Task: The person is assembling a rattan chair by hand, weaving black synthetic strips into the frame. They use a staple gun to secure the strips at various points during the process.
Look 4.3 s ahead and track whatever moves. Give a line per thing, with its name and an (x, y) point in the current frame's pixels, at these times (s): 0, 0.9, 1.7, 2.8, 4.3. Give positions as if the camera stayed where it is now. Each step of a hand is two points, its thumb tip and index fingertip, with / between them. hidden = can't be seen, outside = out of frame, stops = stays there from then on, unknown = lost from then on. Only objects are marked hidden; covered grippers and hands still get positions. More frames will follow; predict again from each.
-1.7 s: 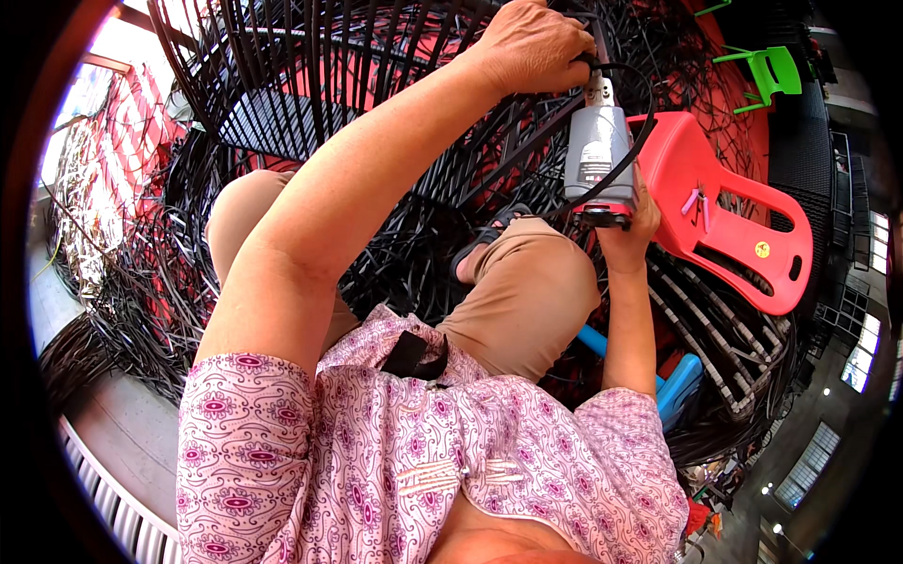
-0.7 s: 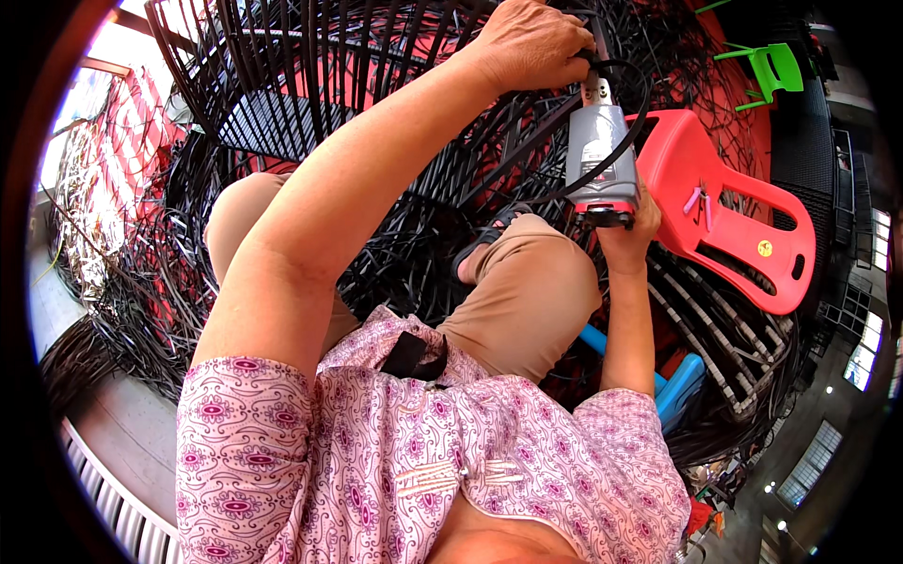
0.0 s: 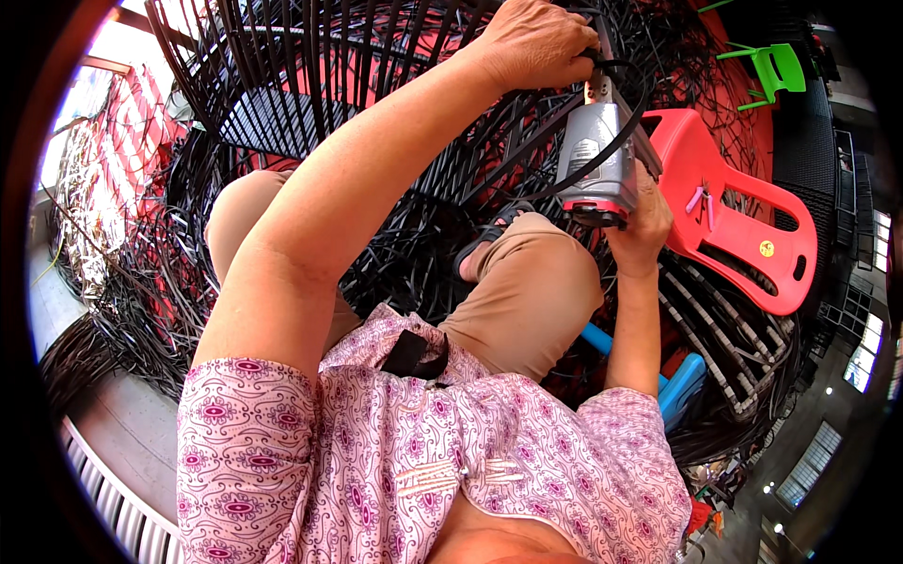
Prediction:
grey pneumatic staple gun: (600, 158) (598, 157) (606, 150) (686, 175) (691, 200)
black synthetic rattan strip: hidden (632, 120) (634, 115) (635, 55) (583, 84)
right hand: (596, 184)/(634, 151) (616, 184)/(633, 147) (632, 192)/(642, 146) (675, 187)/(698, 193) (572, 63)/(583, 58)

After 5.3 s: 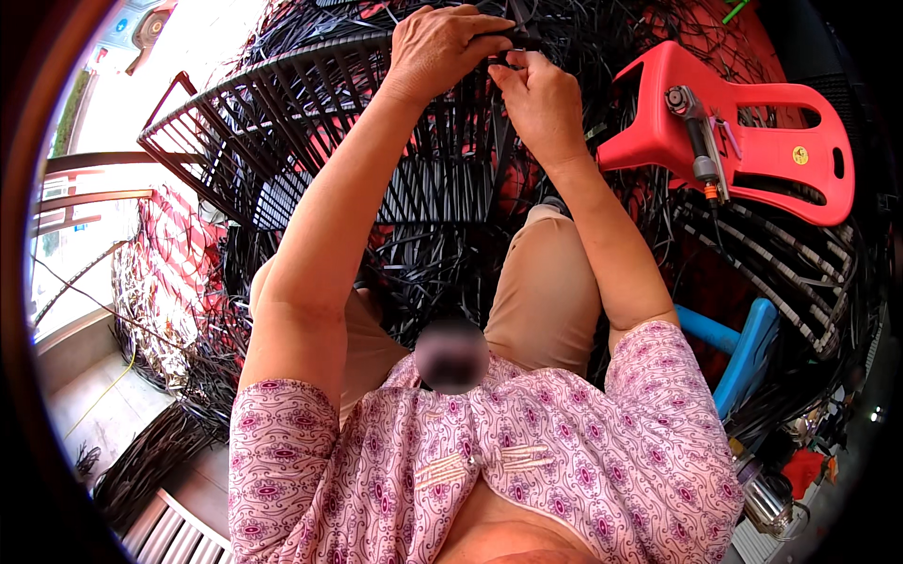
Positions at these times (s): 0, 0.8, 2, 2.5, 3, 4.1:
black synthetic rattan strip: (504, 58) (531, 3) (518, 45) (510, 39) (501, 35) (502, 46)
left hand: (508, 44)/(509, 22) (516, 55)/(509, 31) (511, 39)/(509, 17) (505, 33)/(507, 9) (481, 26)/(499, 2) (497, 28)/(497, 12)
right hand: (496, 72)/(513, 65) (527, 5)/(537, 12) (512, 56)/(520, 50) (495, 55)/(514, 40) (499, 45)/(514, 54) (505, 56)/(512, 63)

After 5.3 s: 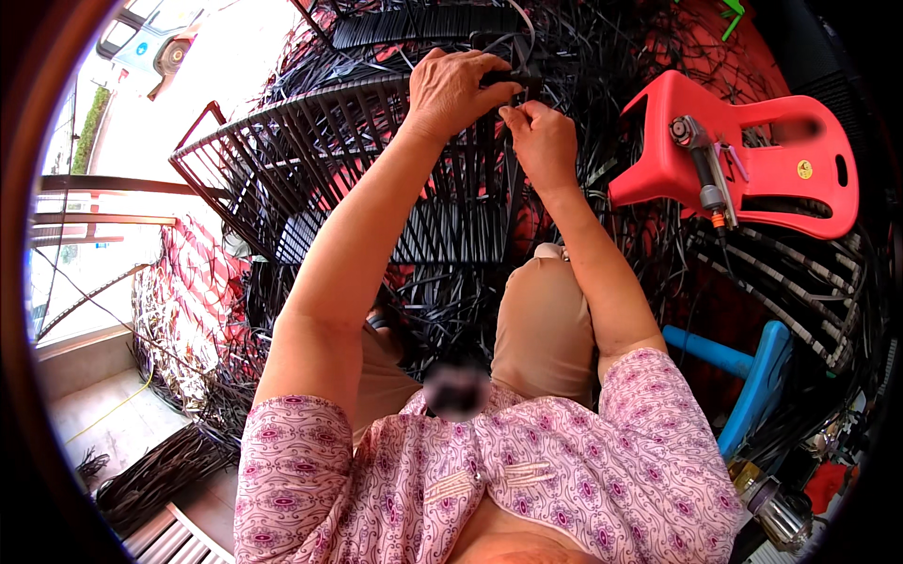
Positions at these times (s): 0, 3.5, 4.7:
black synthetic rattan strip: (511, 102) (830, 480) (521, 144)
left hand: (516, 90)/(502, 68) (520, 121)/(513, 96) (518, 131)/(515, 108)

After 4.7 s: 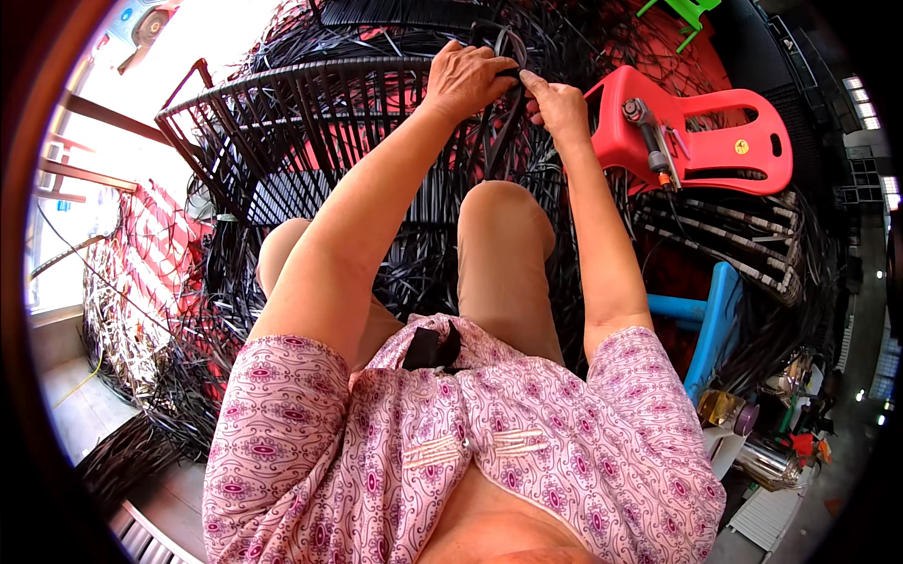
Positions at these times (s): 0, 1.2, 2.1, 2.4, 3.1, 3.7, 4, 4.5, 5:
black synthetic rattan strip: (514, 90) (520, 106) (544, 183) (536, 188) (563, 207) (550, 191) (523, 106) (527, 93) (532, 165)
left hand: (514, 79)/(513, 63) (517, 85)/(515, 67) (535, 75)/(533, 57) (516, 78)/(515, 60) (518, 77)/(515, 57) (512, 83)/(507, 64) (515, 88)/(512, 70) stops
right hand: (522, 74)/(527, 98) (537, 85)/(537, 93) (538, 247)/(544, 249) (545, 266)/(554, 251) (598, 327)/(590, 346) (565, 336)/(578, 331) (562, 219)/(530, 201) (532, 92)/(535, 95) (540, 216)/(534, 229)

